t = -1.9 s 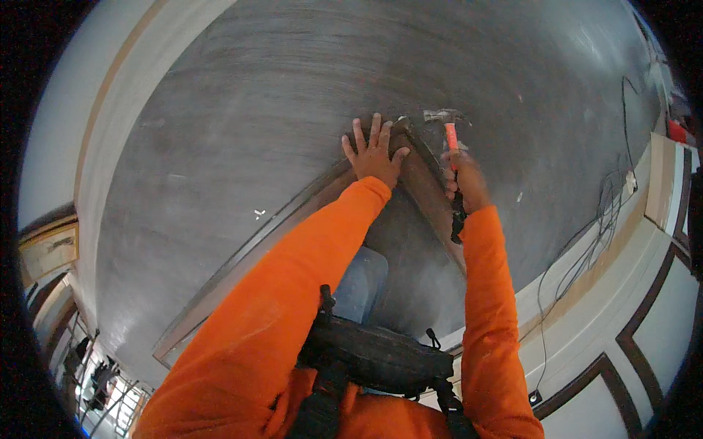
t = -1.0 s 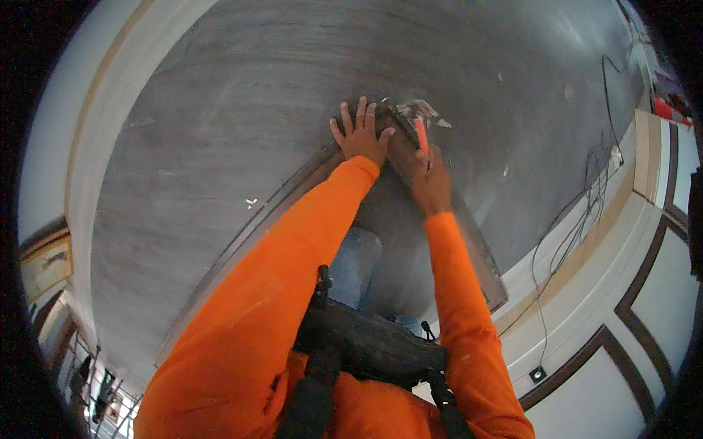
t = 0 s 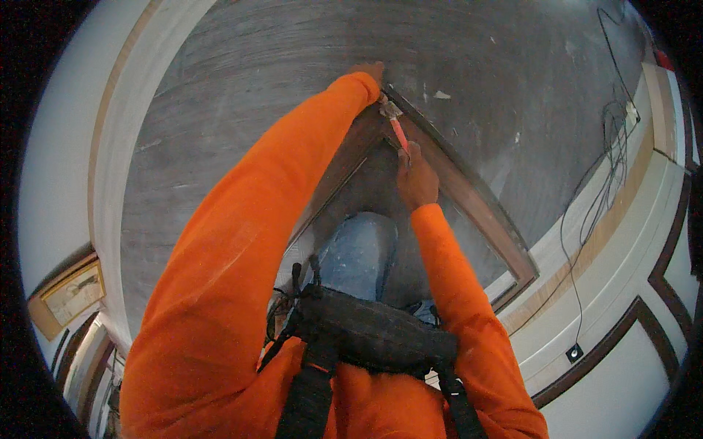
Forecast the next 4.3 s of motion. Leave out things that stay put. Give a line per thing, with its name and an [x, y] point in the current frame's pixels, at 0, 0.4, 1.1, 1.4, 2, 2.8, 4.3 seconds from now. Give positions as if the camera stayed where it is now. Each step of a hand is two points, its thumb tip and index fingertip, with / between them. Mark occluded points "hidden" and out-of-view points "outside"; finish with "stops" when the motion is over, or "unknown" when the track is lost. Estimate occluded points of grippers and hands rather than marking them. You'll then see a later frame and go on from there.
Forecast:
claw hammer with orange and black handle: [400, 134] [426, 135] [356, 151] [355, 154] [455, 189] [437, 223] [489, 280]
left hand: [380, 98]/[379, 71] [381, 98]/[379, 72] [300, 183]/[291, 175] [308, 176]/[299, 170] [423, 154]/[436, 132] [430, 158]/[444, 139] [478, 205]/[490, 189]
right hand: [402, 154]/[410, 146] [424, 154]/[434, 149] [364, 170]/[372, 158] [365, 176]/[371, 166] [446, 207]/[452, 202] [432, 239]/[437, 234] [483, 289]/[482, 285]

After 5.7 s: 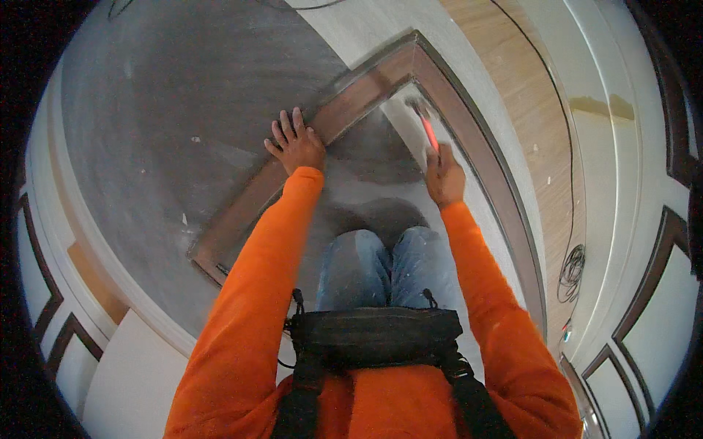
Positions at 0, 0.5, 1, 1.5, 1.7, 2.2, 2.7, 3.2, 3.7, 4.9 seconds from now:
claw hammer with orange and black handle: [429, 133] [503, 292] [478, 288] [471, 286] [465, 278] [465, 281] [453, 289] [407, 340] [362, 340] [249, 293]
left hand: [309, 127]/[296, 108] [311, 121]/[297, 100] [319, 132]/[328, 118] [326, 119]/[324, 115] [269, 150]/[270, 143] [298, 126]/[293, 119] [463, 139]/[454, 113] [442, 151]/[434, 155] [418, 146]/[423, 125] [448, 166]/[461, 155]
right hand: [428, 152]/[435, 149] [500, 302]/[498, 302] [474, 297]/[471, 299] [465, 295]/[463, 295] [460, 287]/[456, 287] [457, 292]/[453, 290] [449, 293]/[441, 294] [402, 339]/[392, 341] [358, 336]/[352, 327] [245, 297]/[235, 288]

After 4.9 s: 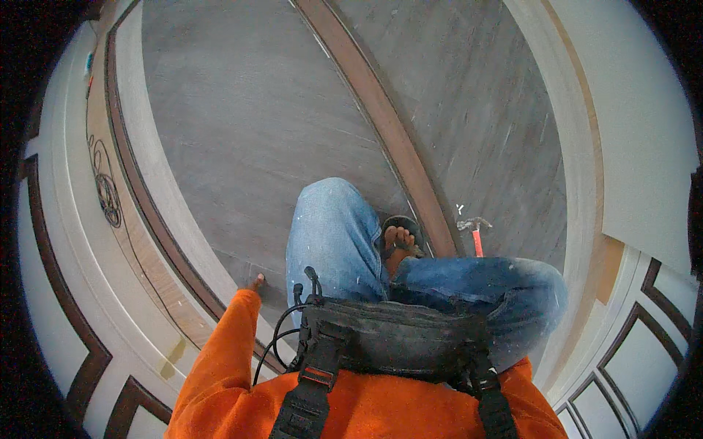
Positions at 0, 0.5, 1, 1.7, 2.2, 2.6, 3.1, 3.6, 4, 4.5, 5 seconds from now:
claw hammer with orange and black handle: [478, 243] [438, 210] [456, 214] [460, 210] [463, 211] [463, 210] [460, 212] [451, 214] [457, 216] [432, 218] [420, 219]
left hand: [265, 284]/[253, 284] [286, 112]/[282, 109] [350, 129]/[362, 124] [354, 122]/[362, 114] [355, 114]/[362, 107] [356, 112]/[361, 105] [353, 108]/[360, 97] [342, 111]/[350, 98] [362, 121]/[365, 95] [369, 119]/[362, 84] unknown
right hand: [481, 253]/[485, 257] [439, 226]/[443, 227] [451, 224]/[452, 231] [456, 224]/[457, 229] [459, 225]/[461, 232] [458, 225]/[460, 230] [453, 226]/[457, 228] [442, 229]/[443, 230] [450, 226]/[454, 226] [432, 227]/[437, 230] [420, 229]/[429, 229]

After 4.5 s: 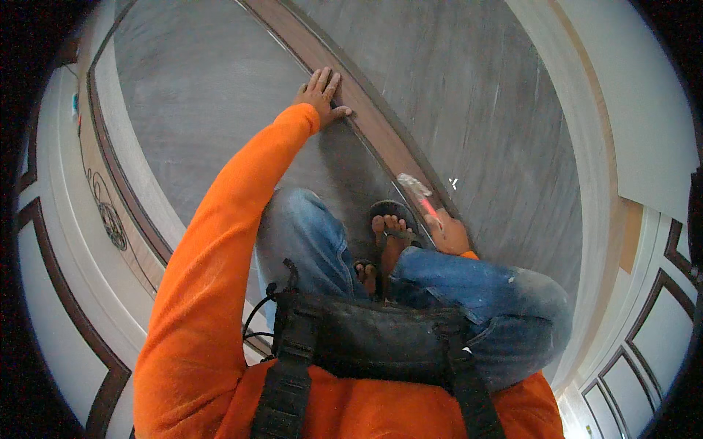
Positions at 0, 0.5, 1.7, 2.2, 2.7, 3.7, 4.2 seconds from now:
claw hammer with orange and black handle: [428, 207] [416, 210] [451, 116] [364, 45] [316, 26] outside outside
right hand: [428, 218]/[436, 221] [416, 221]/[427, 220] [454, 133]/[466, 143] [378, 57]/[399, 60] [325, 39]/[347, 42] outside outside

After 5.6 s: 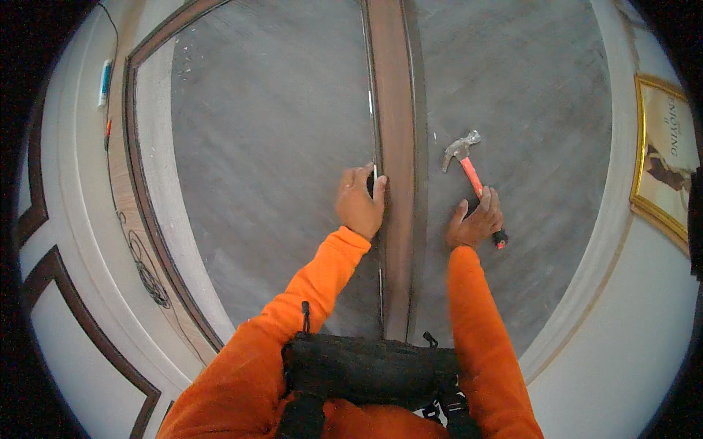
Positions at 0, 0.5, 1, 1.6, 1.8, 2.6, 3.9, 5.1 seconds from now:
short white strip of dried caulk: [375, 173] [366, 172] [339, 167] [306, 162] stops
left hand: [380, 178]/[366, 165] [373, 176]/[365, 171] [378, 179]/[374, 176] [367, 181]/[356, 169] [379, 180]/[370, 176] [381, 190]/[367, 171] [372, 188]/[368, 187] [149, 102]/[141, 86]

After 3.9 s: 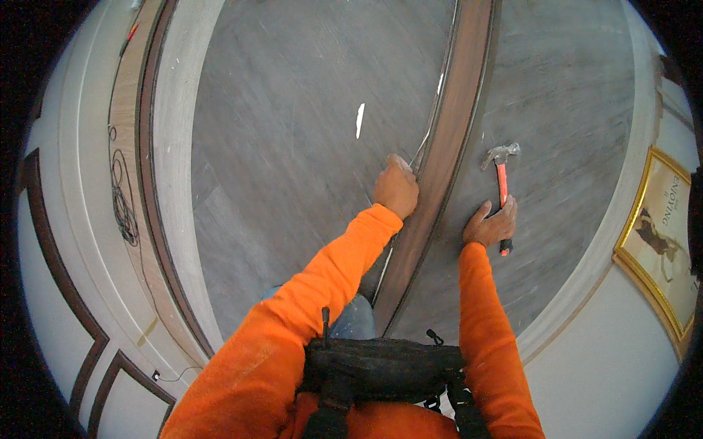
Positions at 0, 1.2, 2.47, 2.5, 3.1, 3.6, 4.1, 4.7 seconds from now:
left hand: [406, 168]/[400, 166] [199, 7]/outside [390, 96]/[381, 86] [384, 108]/[379, 95] [418, 101]/[421, 85] [389, 240]/[392, 232] [392, 260]/[388, 239] [397, 245]/[388, 237]

